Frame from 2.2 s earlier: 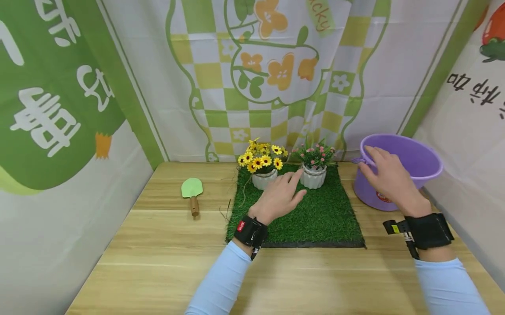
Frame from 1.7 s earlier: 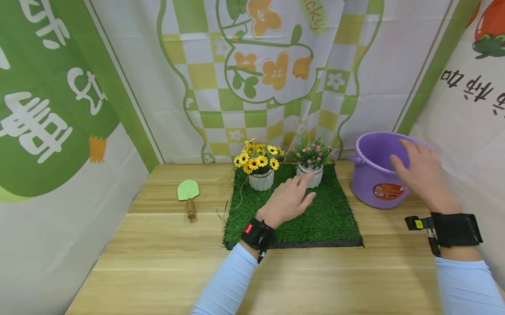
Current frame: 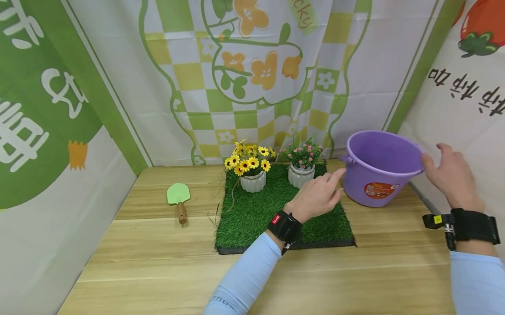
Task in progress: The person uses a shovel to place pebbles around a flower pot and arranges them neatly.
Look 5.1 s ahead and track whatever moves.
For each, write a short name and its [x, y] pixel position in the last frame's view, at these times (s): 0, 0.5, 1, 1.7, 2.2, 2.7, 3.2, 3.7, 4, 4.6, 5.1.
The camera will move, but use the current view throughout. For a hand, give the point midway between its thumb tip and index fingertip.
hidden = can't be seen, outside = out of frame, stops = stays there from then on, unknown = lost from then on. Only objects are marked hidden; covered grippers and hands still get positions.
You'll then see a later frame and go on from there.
left hand: [334, 179] [338, 175] [346, 169] [343, 166] [348, 173] [348, 174] [345, 175] [342, 175] [340, 173] stops
right hand: [422, 149] [417, 150] [420, 150] [410, 158] [414, 160] [414, 162] [413, 164] [411, 162] [404, 159] [408, 155] [412, 154]

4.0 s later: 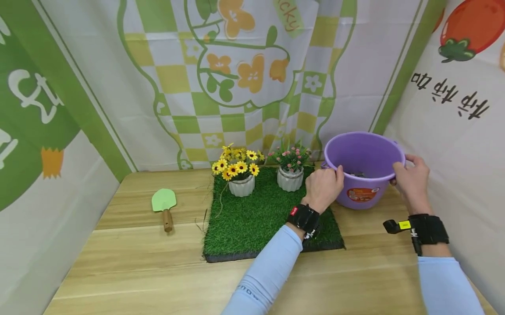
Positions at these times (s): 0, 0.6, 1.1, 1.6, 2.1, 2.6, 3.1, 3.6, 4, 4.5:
purple plastic bucket: [363, 170] [367, 169] [369, 172] [360, 176] [349, 180] [346, 190] [342, 203] [342, 217] [342, 225] [344, 227]
left hand: [328, 177] [329, 175] [327, 177] [317, 183] [303, 192] [299, 207] [294, 225] [294, 246] [293, 259] [295, 261]
right hand: [389, 161] [394, 158] [397, 157] [389, 161] [379, 168] [378, 184] [378, 202] [379, 220] [376, 228] [377, 230]

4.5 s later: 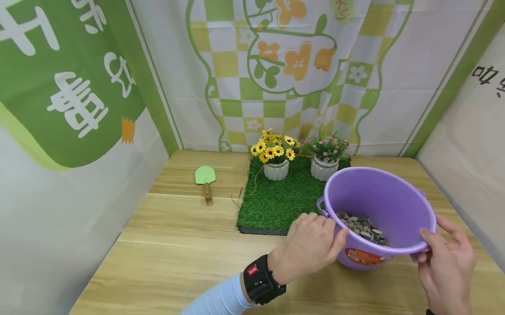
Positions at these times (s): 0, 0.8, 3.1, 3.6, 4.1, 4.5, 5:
left hand: [326, 234] [334, 235] [210, 178] [201, 182] [206, 187] [204, 191] [198, 192]

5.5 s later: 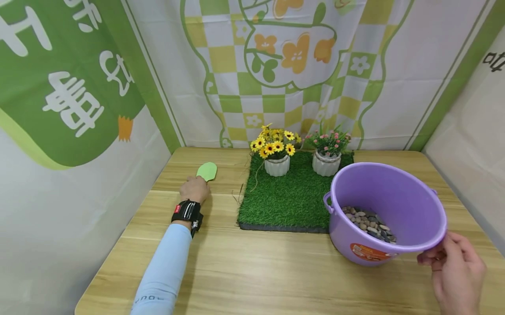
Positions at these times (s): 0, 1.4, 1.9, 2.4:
right hand: [427, 230] [427, 211] [419, 212] [421, 217]

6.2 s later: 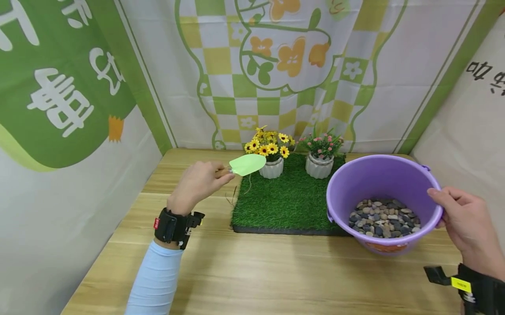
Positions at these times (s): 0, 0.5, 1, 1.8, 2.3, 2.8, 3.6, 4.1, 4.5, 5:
purple plastic bucket: [383, 203] [376, 200] [383, 200] [377, 199] [374, 199] [368, 197] stops
green trowel with wooden handle: [243, 166] [254, 167] [255, 169] [268, 172] [277, 175] [299, 182] [321, 192] [330, 199] [335, 207] [338, 213]
left hand: [225, 176] [233, 177] [234, 179] [243, 181] [252, 183] [273, 186] [294, 193] [304, 195] [312, 204] [316, 206]
right hand: [420, 198] [408, 192] [414, 189] [406, 189] [404, 189] [395, 187] stops

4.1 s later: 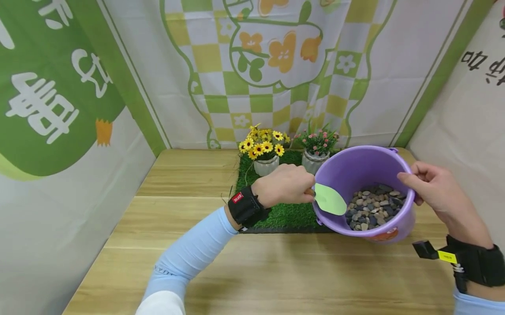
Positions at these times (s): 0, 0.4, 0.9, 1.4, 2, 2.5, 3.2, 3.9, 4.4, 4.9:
green trowel with wooden handle: [327, 198] [332, 206] [335, 212] [337, 215] [341, 217] [344, 218] [347, 216] [354, 213] [358, 208] [367, 197]
left hand: [300, 194] [308, 203] [313, 205] [317, 206] [320, 211] [325, 214] [328, 211] [332, 210] [336, 208] [341, 199]

